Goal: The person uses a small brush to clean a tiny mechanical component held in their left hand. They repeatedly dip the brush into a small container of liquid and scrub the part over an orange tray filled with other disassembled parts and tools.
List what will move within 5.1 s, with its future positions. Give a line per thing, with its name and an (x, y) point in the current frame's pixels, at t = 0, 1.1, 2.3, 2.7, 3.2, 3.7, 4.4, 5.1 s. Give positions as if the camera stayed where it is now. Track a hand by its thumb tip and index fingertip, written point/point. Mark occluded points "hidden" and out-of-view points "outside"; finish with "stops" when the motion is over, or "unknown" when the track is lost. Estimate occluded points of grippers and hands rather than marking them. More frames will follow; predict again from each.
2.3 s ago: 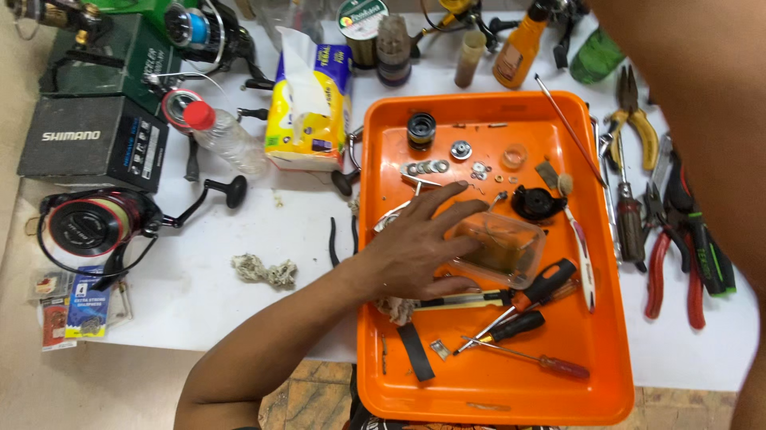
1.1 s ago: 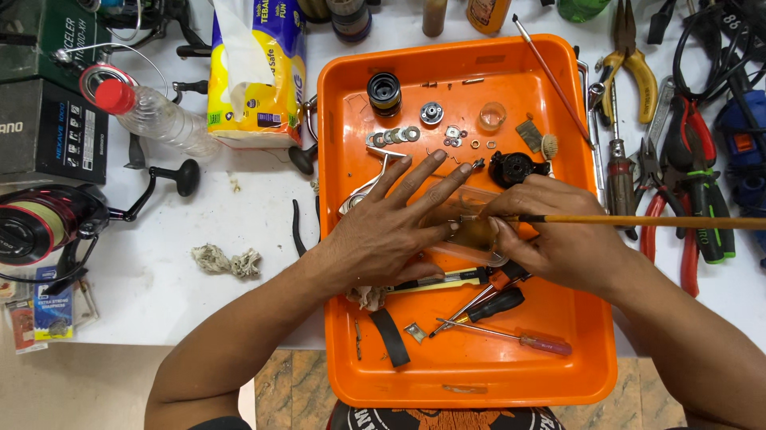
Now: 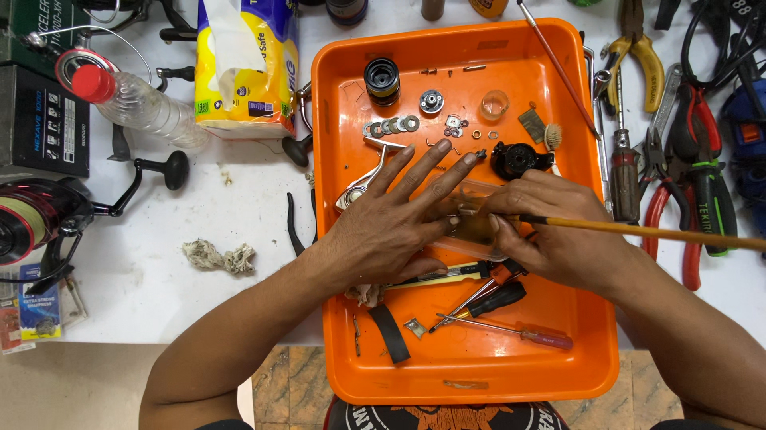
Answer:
long yellow-handled paintbrush: (622, 228) (626, 234) (631, 224) (631, 227) (631, 223) (630, 217) (632, 204) (629, 215)

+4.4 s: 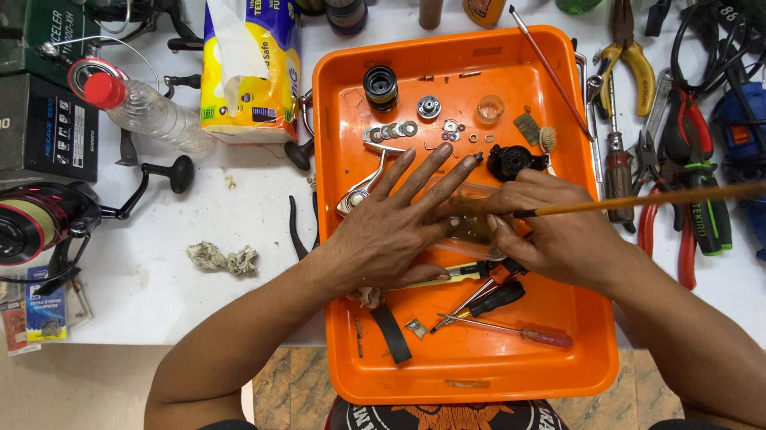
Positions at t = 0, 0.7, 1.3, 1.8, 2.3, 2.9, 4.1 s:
long yellow-handled paintbrush: (622, 203) (620, 213) (621, 226) (622, 218) (622, 205) (641, 179) (674, 184)
left hand: (448, 271)/(451, 223) (446, 271)/(452, 223) (445, 273)/(448, 224) (445, 274)/(452, 221) (445, 275)/(452, 225) (456, 280)/(458, 222) (474, 218)/(465, 212)
right hand: (491, 219)/(484, 214) (487, 221)/(476, 209) (486, 215)/(483, 215) (487, 216)/(483, 217) (489, 216)/(485, 214) (513, 211)/(501, 203) (542, 210)/(527, 212)

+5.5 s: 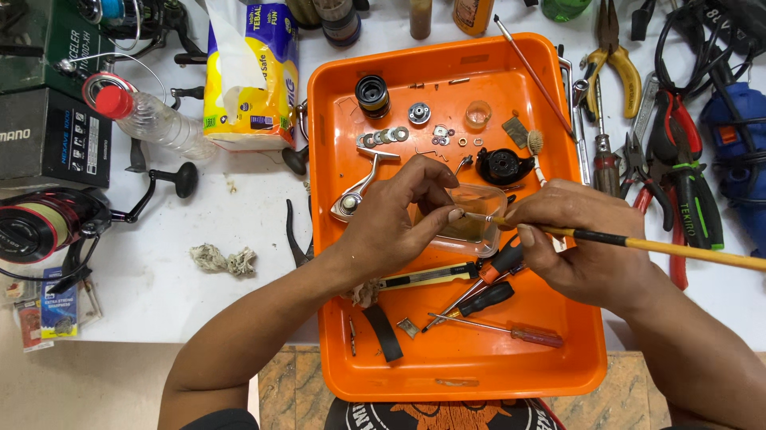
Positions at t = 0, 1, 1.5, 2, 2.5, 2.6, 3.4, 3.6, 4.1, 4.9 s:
long yellow-handled paintbrush: (630, 242) (625, 244) (623, 238) (625, 243) (622, 237) (624, 239) (632, 233) (627, 247) (622, 243) (618, 260)
right hand: (520, 230)/(511, 218) (506, 226)/(496, 219) (506, 225)/(495, 219) (504, 224)/(493, 220) (507, 225)/(495, 221) (506, 224)/(496, 218) (523, 224)/(510, 217) (518, 232)/(503, 221) (510, 232)/(495, 224) (504, 236)/(490, 230)

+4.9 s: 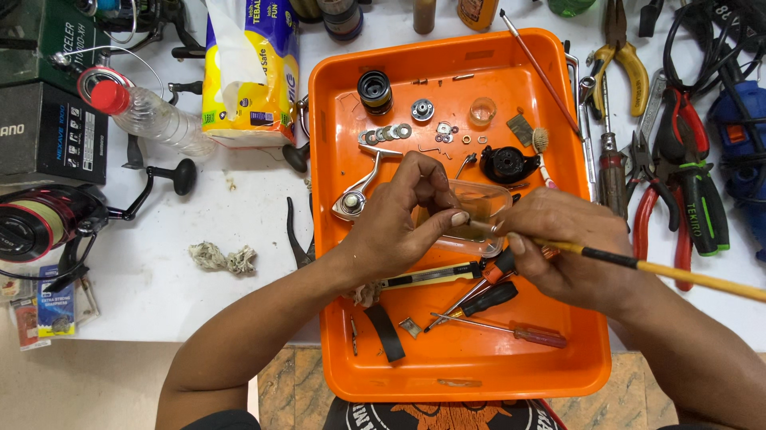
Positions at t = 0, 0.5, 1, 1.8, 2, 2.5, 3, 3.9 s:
long yellow-handled paintbrush: (628, 263) (631, 251) (632, 250) (629, 247) (631, 238) (624, 258) (604, 288) (560, 302)
right hand: (511, 237)/(497, 230) (516, 232)/(499, 226) (517, 231)/(499, 224) (516, 230)/(499, 224) (523, 229)/(510, 222) (514, 228)/(495, 218) (492, 233)/(489, 215) (475, 234)/(478, 217)

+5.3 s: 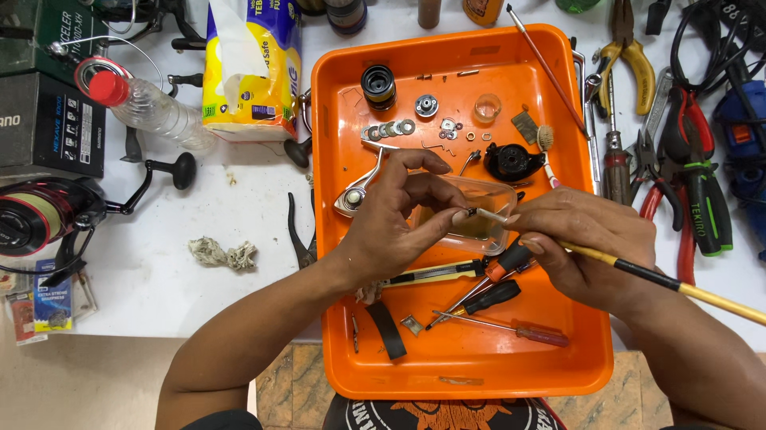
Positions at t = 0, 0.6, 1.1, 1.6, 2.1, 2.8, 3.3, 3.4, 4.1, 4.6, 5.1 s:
long yellow-handled paintbrush: (640, 271) (637, 271) (640, 271) (639, 232) (634, 233) (636, 255) (632, 268) (636, 262) (634, 272) (632, 265) (635, 261)
right hand: (527, 241)/(511, 222) (524, 241)/(510, 228) (528, 239)/(512, 228) (513, 214)/(507, 214) (515, 219)/(509, 214) (522, 232)/(507, 224) stops

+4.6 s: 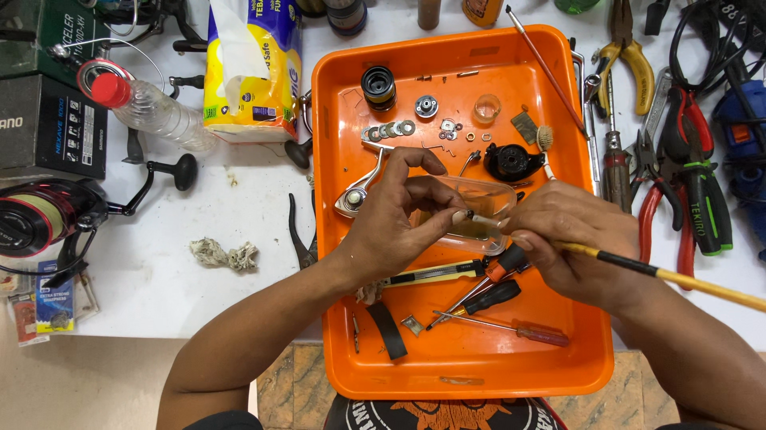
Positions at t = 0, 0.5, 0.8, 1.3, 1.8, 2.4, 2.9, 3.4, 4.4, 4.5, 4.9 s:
long yellow-handled paintbrush: (632, 264) (635, 260) (632, 262) (639, 254) (635, 261) (633, 264) (639, 251) (631, 258) (621, 219) (603, 224) (637, 250)
left hand: (461, 215)/(441, 177) (462, 215)/(441, 177) (460, 218)/(441, 178) (461, 217)/(440, 178) (461, 218)/(441, 179) (463, 217)/(442, 179) (462, 216)/(441, 179) (461, 216)/(441, 178) (453, 204)/(430, 163) (453, 204)/(431, 163) (458, 209)/(435, 169)
right hand: (518, 236)/(510, 227) (518, 236)/(508, 229) (521, 234)/(509, 228) (521, 235)/(512, 231) (523, 232)/(510, 228) (521, 235)/(509, 232) (520, 232)/(508, 229) (519, 232)/(509, 230) (476, 226)/(483, 223) (476, 226)/(483, 223) (528, 227)/(513, 219)

